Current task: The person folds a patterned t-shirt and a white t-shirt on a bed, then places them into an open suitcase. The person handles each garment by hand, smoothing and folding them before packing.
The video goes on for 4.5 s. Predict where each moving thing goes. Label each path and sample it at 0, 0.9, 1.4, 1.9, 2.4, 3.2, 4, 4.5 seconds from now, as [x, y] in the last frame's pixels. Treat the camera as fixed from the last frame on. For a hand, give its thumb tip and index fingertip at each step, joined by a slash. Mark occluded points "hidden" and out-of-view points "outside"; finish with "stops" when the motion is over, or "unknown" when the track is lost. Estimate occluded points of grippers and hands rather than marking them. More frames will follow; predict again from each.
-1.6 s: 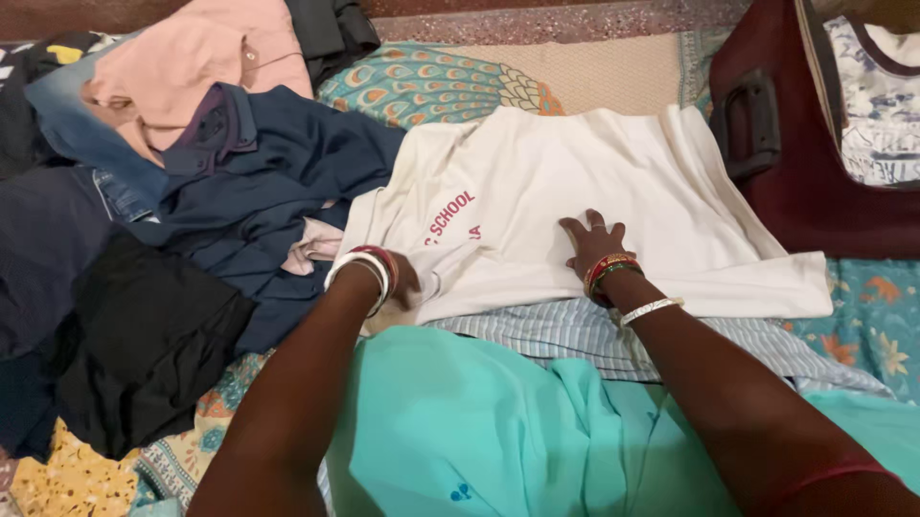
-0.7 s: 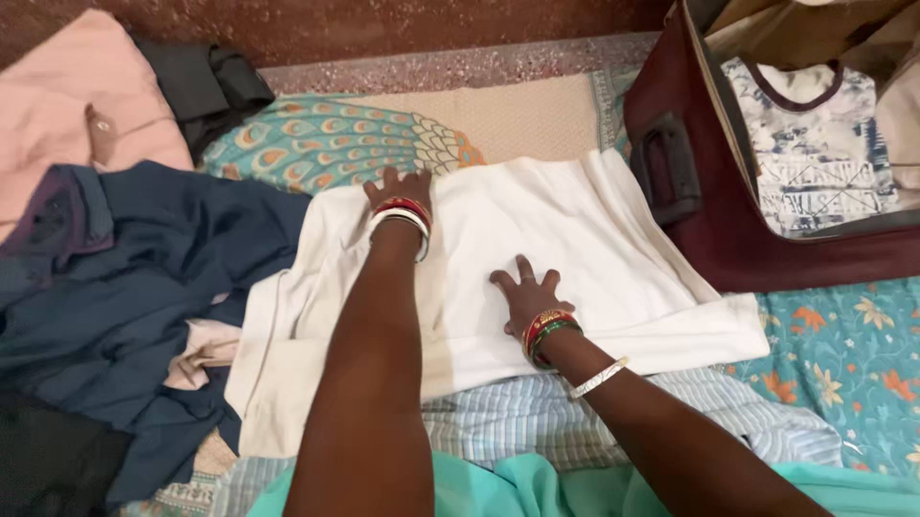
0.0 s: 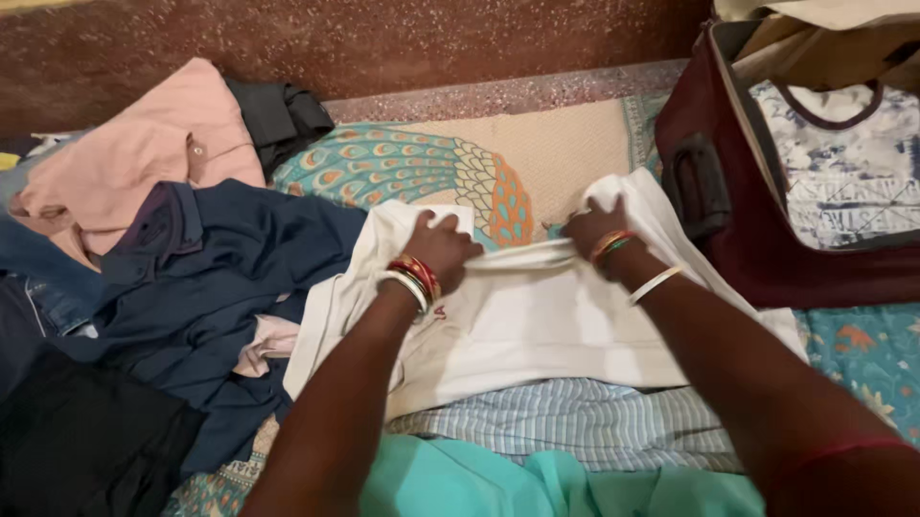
white polo t-shirt: [525, 309] [523, 331] [528, 330] [533, 330] [520, 318] [499, 290] [488, 295] [487, 293]
left hand: [455, 261]/[474, 254] [447, 354]/[426, 342] [447, 313]/[444, 284] [409, 290]/[410, 283] [390, 269]/[391, 265] [426, 296]/[429, 287] [407, 281]/[397, 261] [339, 277]/[312, 269]
right hand: [578, 232]/[566, 230] [713, 319]/[692, 312] [699, 266]/[714, 246] [748, 254]/[735, 242] [754, 222]/[761, 218] [659, 252]/[650, 227] [650, 247]/[636, 223] [616, 228]/[613, 205]

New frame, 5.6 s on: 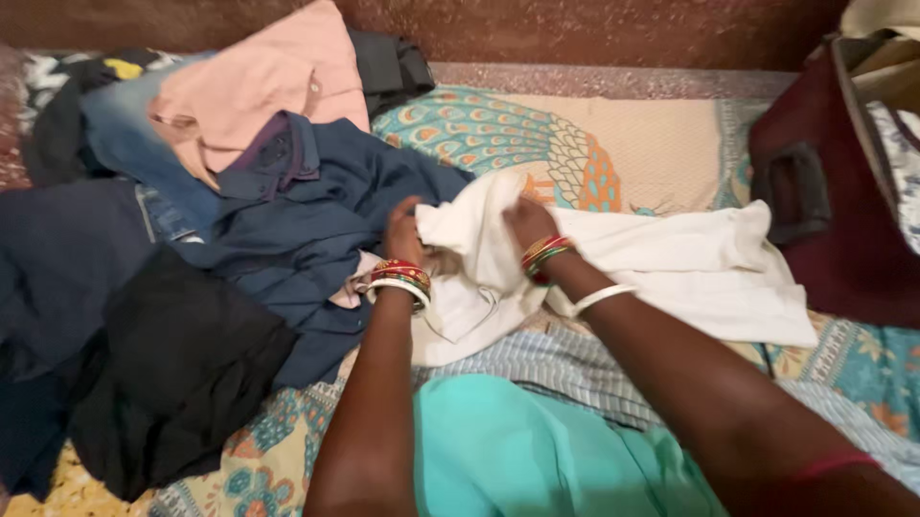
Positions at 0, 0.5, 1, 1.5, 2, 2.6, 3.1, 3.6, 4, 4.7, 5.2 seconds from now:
white polo t-shirt: [589, 266] [534, 223] [544, 227] [572, 256] [583, 254] [575, 251] [577, 260] [570, 260] [577, 262] stops
left hand: [416, 222]/[415, 201] [435, 177]/[412, 167] [400, 188]/[379, 184] [439, 223]/[408, 207] [396, 223]/[392, 199] [426, 240]/[415, 236] [471, 305]/[462, 282] [438, 309]/[444, 292] [412, 196]/[414, 182] [398, 255]/[391, 240] [466, 234]/[439, 209]
right hand: [501, 213]/[509, 205] [569, 49]/[566, 41] [562, 76]/[562, 71] [464, 313]/[443, 293] [477, 260]/[479, 243] [489, 257]/[498, 232] [506, 276]/[488, 263] [490, 297]/[489, 284] [484, 186]/[490, 173] [495, 304]/[494, 291] [529, 261]/[528, 233]

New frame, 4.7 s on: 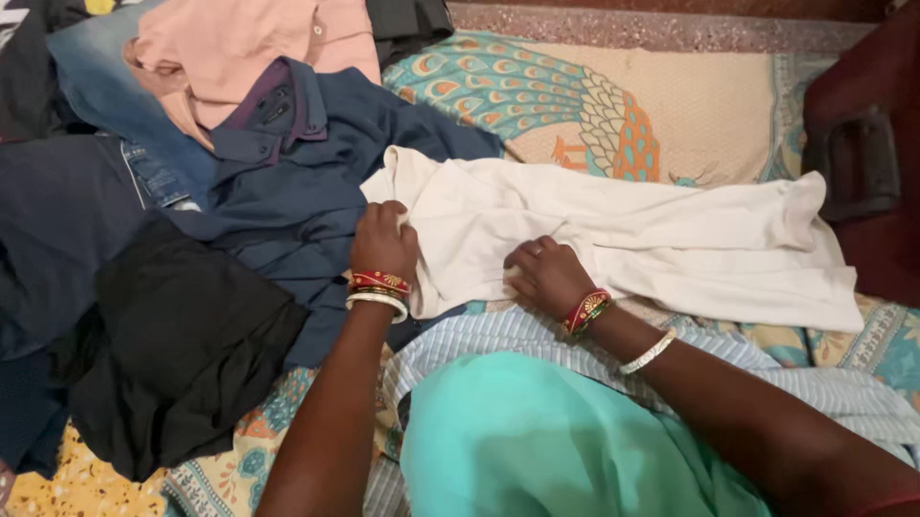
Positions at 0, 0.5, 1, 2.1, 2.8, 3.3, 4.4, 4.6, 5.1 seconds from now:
white polo t-shirt: [604, 241] [609, 239] [601, 243] [578, 249] [543, 233] [529, 241] stops
left hand: [410, 225]/[403, 208] [483, 205]/[457, 176] [454, 190]/[387, 151] [543, 233]/[535, 231] [573, 272]/[574, 247] [580, 266]/[576, 262] [582, 266]/[579, 263] [592, 258]/[580, 248] [616, 281]/[610, 229]
right hand: [512, 283]/[511, 269] [549, 238]/[551, 208] [618, 243]/[626, 216] [626, 261]/[633, 219] [776, 241]/[777, 234] [781, 229]/[794, 211] [817, 242]/[808, 218] [794, 227]/[790, 201] [759, 188]/[772, 172]

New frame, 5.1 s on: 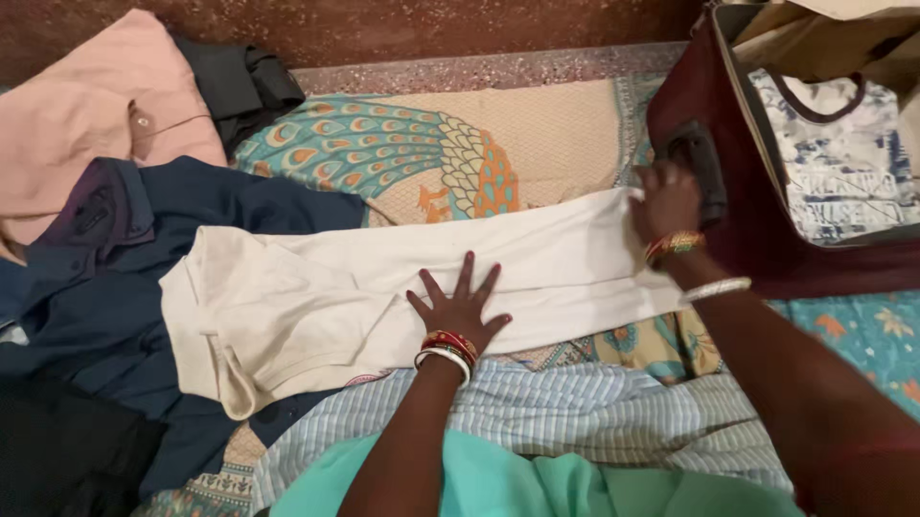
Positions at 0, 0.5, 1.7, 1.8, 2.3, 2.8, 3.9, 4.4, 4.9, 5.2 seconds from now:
white polo t-shirt: [424, 290] [418, 290] [409, 293] [386, 298] [362, 295] [456, 272] [415, 283] [461, 189] [460, 267] [462, 272]
left hand: [510, 319]/[494, 266] [507, 325]/[498, 283] [470, 276]/[463, 268] [432, 265]/[448, 270] [429, 286]/[409, 271] [498, 287]/[481, 256] [361, 280]/[337, 294] [380, 248]/[374, 222] [393, 276]/[391, 291] [394, 265]/[379, 253]
right hand: [630, 195]/[640, 176] [657, 277]/[668, 240] [605, 237]/[632, 209] [533, 260]/[542, 227] [539, 260]/[554, 253] [612, 228]/[627, 229] [450, 241]/[465, 213] [554, 211]/[546, 192] [542, 231]/[546, 215] [516, 243]/[533, 241]

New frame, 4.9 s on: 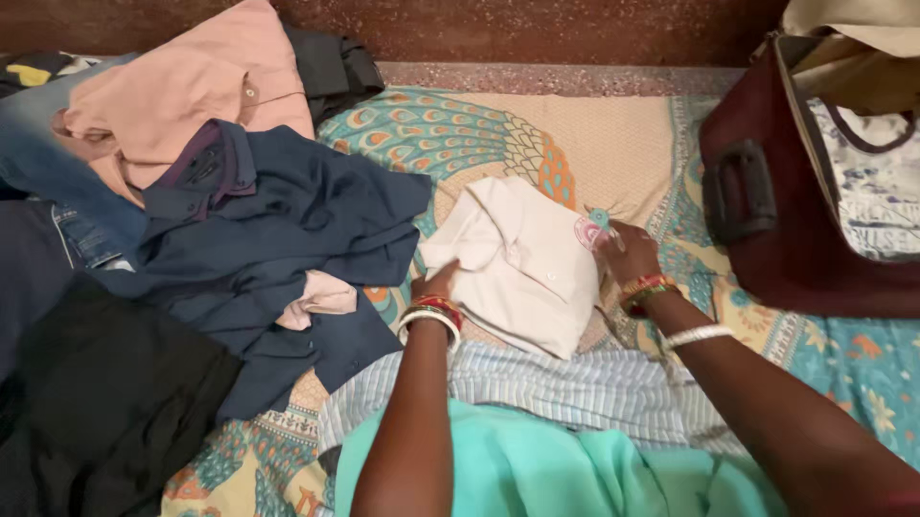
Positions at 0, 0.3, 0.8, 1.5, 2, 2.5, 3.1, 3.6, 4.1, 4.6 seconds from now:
white polo t-shirt: [515, 263] [515, 267] [523, 254] [522, 258] [525, 256] [512, 256] [514, 262] [703, 240] outside outside
left hand: [452, 262]/[444, 278] [453, 253]/[439, 241] [483, 295]/[467, 309] [470, 332]/[449, 328] [525, 297]/[503, 253] [520, 283]/[489, 243] [471, 255]/[456, 258] [634, 216]/[624, 182] outside [896, 191]/[864, 138]
right hand: [598, 238]/[602, 225] [573, 246]/[586, 248] [593, 296]/[605, 280] [602, 308]/[607, 305] [520, 286]/[540, 246] [540, 253]/[561, 220] [565, 236]/[572, 250] [808, 203]/[780, 205] outside outside

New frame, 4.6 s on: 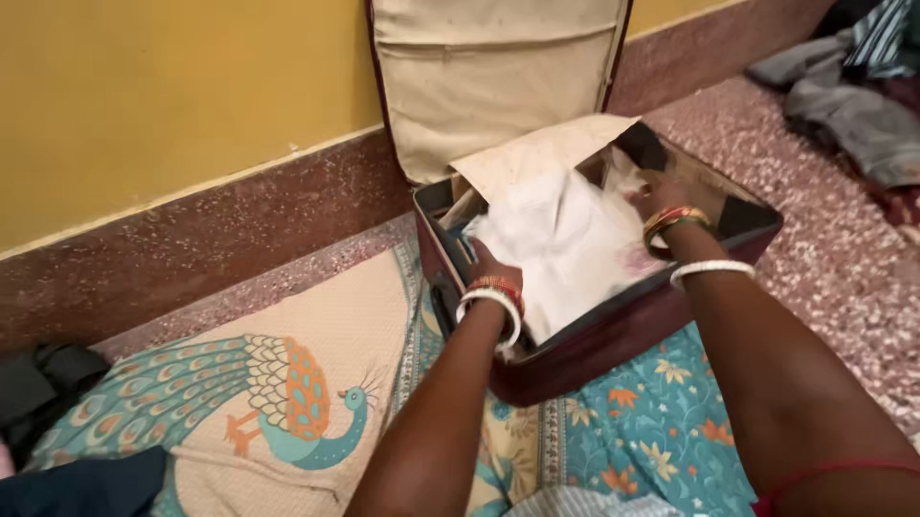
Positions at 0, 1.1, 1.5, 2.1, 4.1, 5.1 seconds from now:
white polo t-shirt: [563, 247] [541, 261] stops
navy collared shirt: [86, 488] [86, 488] [86, 488] [86, 488] [380, 252] [418, 363]
left hand: [522, 259]/[489, 230] [525, 312]/[497, 269] [505, 401]/[469, 340] outside [478, 504]/[436, 438] [231, 425]/[233, 415]
right hand: [626, 192]/[637, 173] [530, 292]/[523, 270] [517, 320]/[527, 283] outside/[219, 470] [438, 187]/[432, 194] [476, 396]/[463, 365]

